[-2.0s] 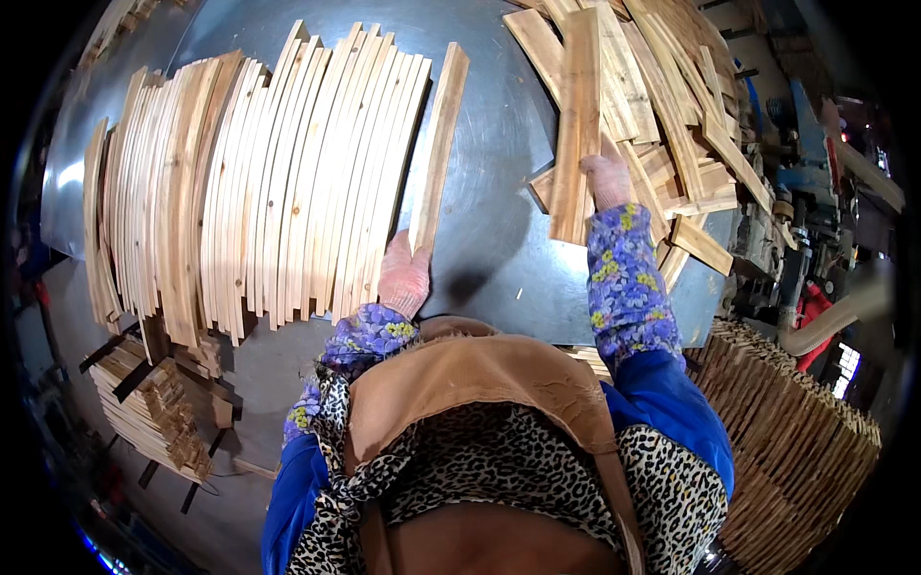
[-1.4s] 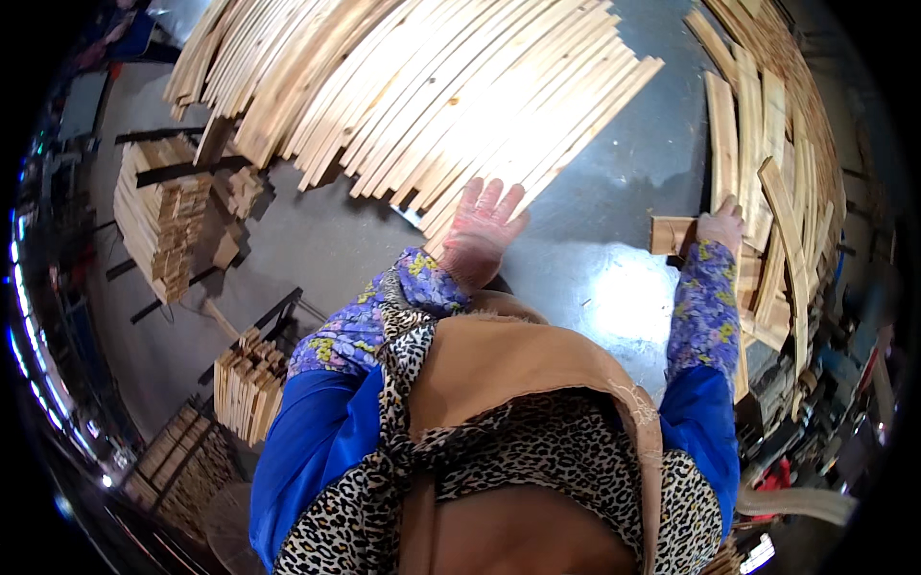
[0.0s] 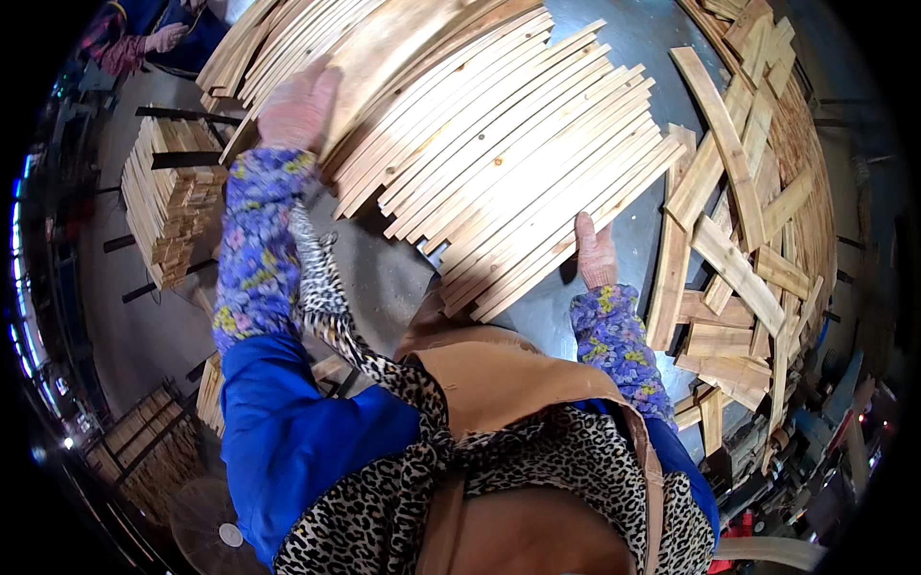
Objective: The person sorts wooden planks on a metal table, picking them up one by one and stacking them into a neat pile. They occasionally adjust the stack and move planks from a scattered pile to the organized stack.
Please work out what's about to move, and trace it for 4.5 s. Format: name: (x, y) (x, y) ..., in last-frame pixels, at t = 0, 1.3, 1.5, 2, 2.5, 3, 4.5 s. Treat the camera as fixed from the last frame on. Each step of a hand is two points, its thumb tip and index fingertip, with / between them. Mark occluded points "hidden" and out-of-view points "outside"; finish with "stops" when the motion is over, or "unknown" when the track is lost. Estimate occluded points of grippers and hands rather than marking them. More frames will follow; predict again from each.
wide pale wooden plank: (386, 55) (426, 71) (438, 66) (430, 99) (425, 98) (439, 80) hidden
large bundle of pale planks: (511, 158) (511, 158) (511, 158) (511, 158) (511, 158) (511, 158) (458, 140)
left hand: (340, 76)/(325, 61) (340, 118)/(339, 98) (357, 120)/(348, 103) (370, 122)/(360, 107) (344, 197)/(318, 193) (374, 172)/(337, 123) (309, 159)/(299, 162)
right hand: (583, 216)/(598, 207) (640, 217)/(649, 211) (575, 220)/(603, 212) (570, 216)/(597, 210) (586, 211)/(591, 212) (584, 202)/(592, 203) (659, 168)/(638, 166)

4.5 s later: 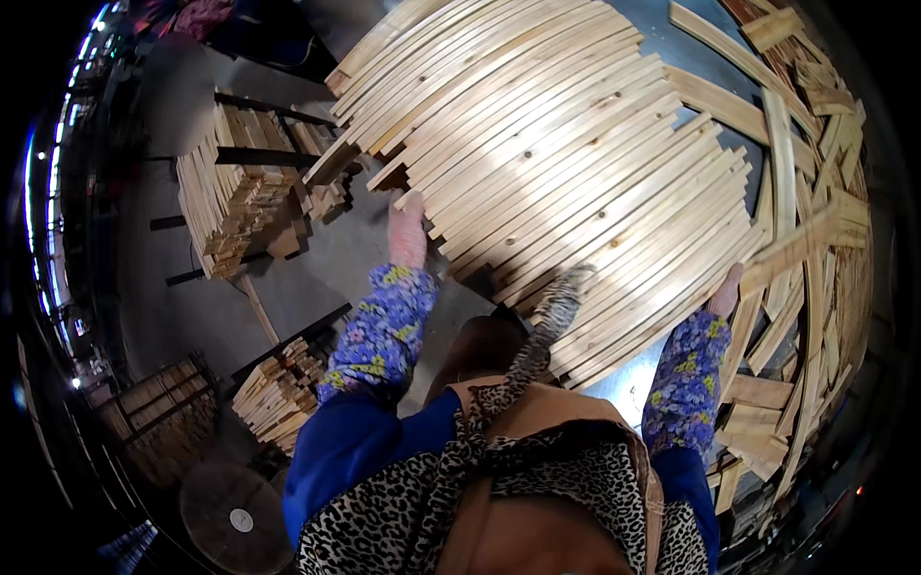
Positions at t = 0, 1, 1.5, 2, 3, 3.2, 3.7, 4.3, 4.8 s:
large bundle of pale planks: (576, 208) (661, 241) (795, 143) (659, 287) (613, 204) (626, 198) (611, 230) (596, 203) (596, 203)
smaller row of pale planks: (439, 72) (439, 72) (439, 72) (439, 72) (439, 72) (439, 72) outside (426, 11) (426, 11)
long light-brown plank: (741, 60) (741, 60) (741, 60) (741, 60) (741, 60) (741, 60) (741, 60) (741, 60) (802, 233)
brown wooden plank: (727, 106) (727, 106) (727, 106) (727, 106) (727, 106) (727, 106) (727, 106) (801, 269) (791, 227)
cream wooden plank: hidden (775, 113) (775, 113) (775, 113) (775, 113) (775, 113) (775, 113) (793, 299) (803, 361)
left hand: (408, 187)/(391, 184) (590, 197)/(594, 183) (690, 22)/(695, 20) (557, 166)/(564, 175) (493, 158)/(483, 126) (493, 128)/(480, 95) (488, 124)/(471, 93) (739, 278)/(763, 242) (735, 230)/(761, 193)
right hand: (740, 263)/(720, 252) (764, 280)/(750, 258) (781, 327)/(776, 312) (756, 361)/(754, 345) (640, 331)/(653, 313) (630, 317)/(645, 297) (568, 325)/(599, 284) (779, 348)/(799, 343) (776, 368)/(788, 383)

